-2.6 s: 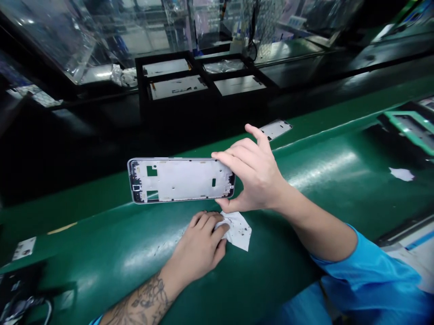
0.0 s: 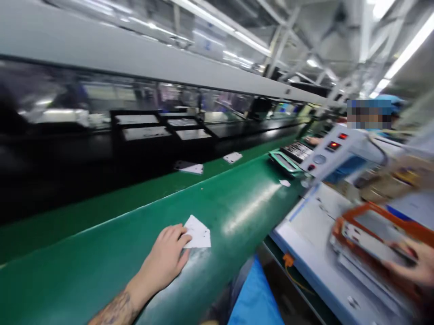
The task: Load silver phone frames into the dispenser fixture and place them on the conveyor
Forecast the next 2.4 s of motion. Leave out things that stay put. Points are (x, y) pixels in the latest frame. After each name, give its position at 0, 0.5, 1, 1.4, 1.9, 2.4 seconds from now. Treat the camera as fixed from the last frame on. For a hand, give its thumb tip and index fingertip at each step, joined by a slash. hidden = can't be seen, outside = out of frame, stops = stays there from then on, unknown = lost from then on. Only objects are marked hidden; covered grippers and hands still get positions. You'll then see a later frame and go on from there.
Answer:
silver phone frame: hidden (189, 185) (152, 171) stops
silver phone frame: hidden outside outside outside outside (78, 192)
left hand: (185, 248)/(191, 241) (189, 254)/(189, 246) (189, 254)/(190, 243) (91, 206)/(77, 194) (33, 203)/outside (86, 204)/(53, 183)

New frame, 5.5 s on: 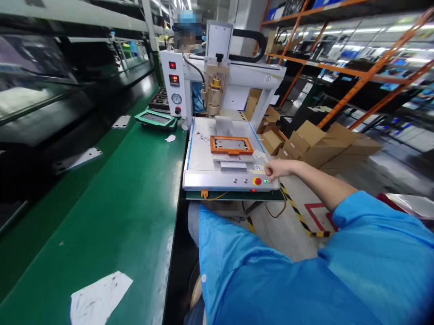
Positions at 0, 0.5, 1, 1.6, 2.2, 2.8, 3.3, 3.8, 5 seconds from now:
stained white wiping cloth: (99, 299) (99, 299) (96, 305) outside outside outside outside outside outside
right hand: (265, 182)/(270, 173) (267, 179)/(269, 176) (112, 308)/(72, 303) outside outside outside outside outside outside

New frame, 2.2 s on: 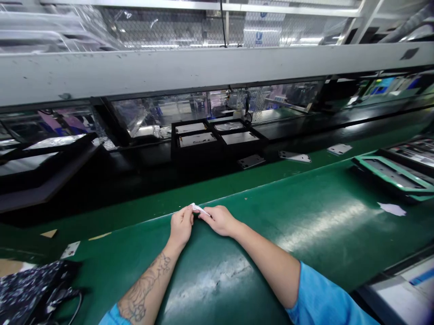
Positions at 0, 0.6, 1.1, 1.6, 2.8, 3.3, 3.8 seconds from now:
left hand: (191, 205)/(196, 217) (194, 205)/(197, 213) (204, 211)/(204, 217) stops

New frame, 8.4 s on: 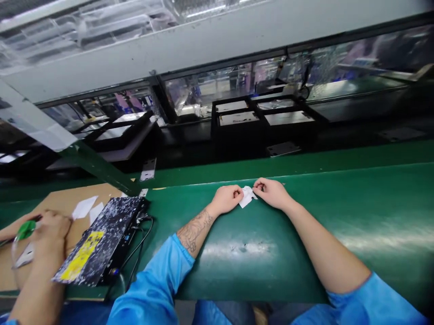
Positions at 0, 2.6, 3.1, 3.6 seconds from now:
silver phone frame: (148, 169) (148, 169) (148, 169) (178, 163)
left hand: (242, 194)/(242, 197) (246, 200)/(246, 199) (246, 200)/(246, 200) (203, 172)/(196, 162)

